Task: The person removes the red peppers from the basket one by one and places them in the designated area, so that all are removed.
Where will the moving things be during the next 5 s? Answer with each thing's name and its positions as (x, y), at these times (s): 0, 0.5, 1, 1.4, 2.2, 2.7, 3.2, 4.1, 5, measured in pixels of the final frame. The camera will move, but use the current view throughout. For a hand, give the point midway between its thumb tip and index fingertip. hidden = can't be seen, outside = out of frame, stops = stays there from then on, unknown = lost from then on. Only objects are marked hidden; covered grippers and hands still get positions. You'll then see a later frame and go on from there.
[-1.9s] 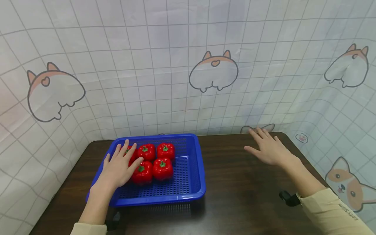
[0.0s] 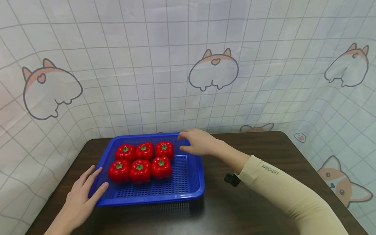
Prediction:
red bell pepper: (162, 168) (162, 168) (162, 168) (162, 168) (162, 171) (166, 172) (170, 162) (194, 142) (219, 143)
right hand: (179, 144) (167, 149) (158, 160) (156, 164) (159, 169) (163, 167) (167, 158) (190, 138) (212, 139)

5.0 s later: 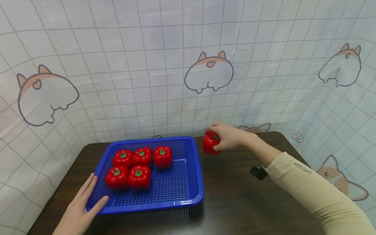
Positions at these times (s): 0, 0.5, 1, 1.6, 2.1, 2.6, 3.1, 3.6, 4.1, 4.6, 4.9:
red bell pepper: (212, 143) (212, 149) (209, 152) stops
right hand: (208, 140) (208, 146) (206, 149) (204, 147) (195, 137) (176, 138) (165, 142) (159, 148) (158, 154) stops

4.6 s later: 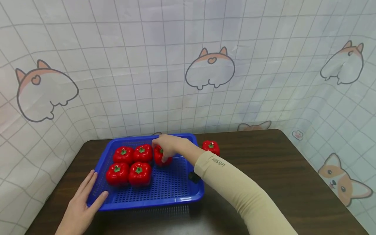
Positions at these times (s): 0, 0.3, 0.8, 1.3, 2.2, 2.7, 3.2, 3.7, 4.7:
red bell pepper: (163, 155) (162, 156) (166, 152) (173, 147) (203, 129) (223, 130) (232, 139) (232, 145) (229, 149)
right hand: (159, 154) (158, 154) (163, 151) (169, 146) (199, 129) (219, 130) (227, 138) (227, 143) (223, 146)

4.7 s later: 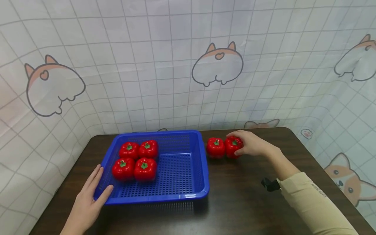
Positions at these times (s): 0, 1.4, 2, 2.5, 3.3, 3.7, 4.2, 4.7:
red bell pepper: (145, 170) (145, 170) (145, 170) (145, 170) (143, 171) (144, 172) (146, 173) (154, 168)
right hand: (228, 144) (184, 136) (162, 145) (151, 157) (143, 169) (142, 170) (145, 170) (153, 166)

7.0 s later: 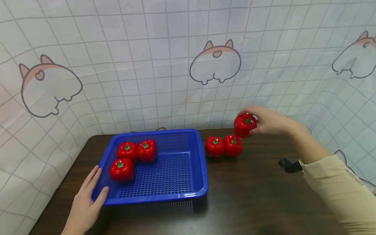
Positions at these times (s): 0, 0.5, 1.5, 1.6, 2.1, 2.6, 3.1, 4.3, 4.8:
red bell pepper: (246, 125) (250, 132) (247, 143) (247, 144) (249, 146) (254, 150) stops
right hand: (242, 124) (250, 130) (248, 141) (247, 142) (248, 142) (236, 129) (198, 120) (151, 145) (147, 152)

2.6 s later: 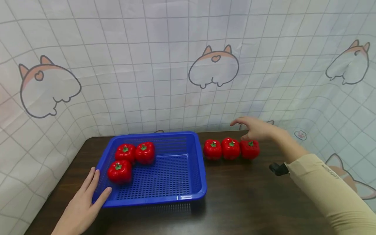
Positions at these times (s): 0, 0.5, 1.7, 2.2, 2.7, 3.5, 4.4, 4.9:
red bell pepper: (145, 153) (145, 153) (145, 153) (144, 155) (146, 155) (152, 157) (175, 145) (194, 143)
right hand: (234, 132) (197, 123) (149, 147) (146, 154) (145, 154) (151, 156) (173, 147) (192, 143)

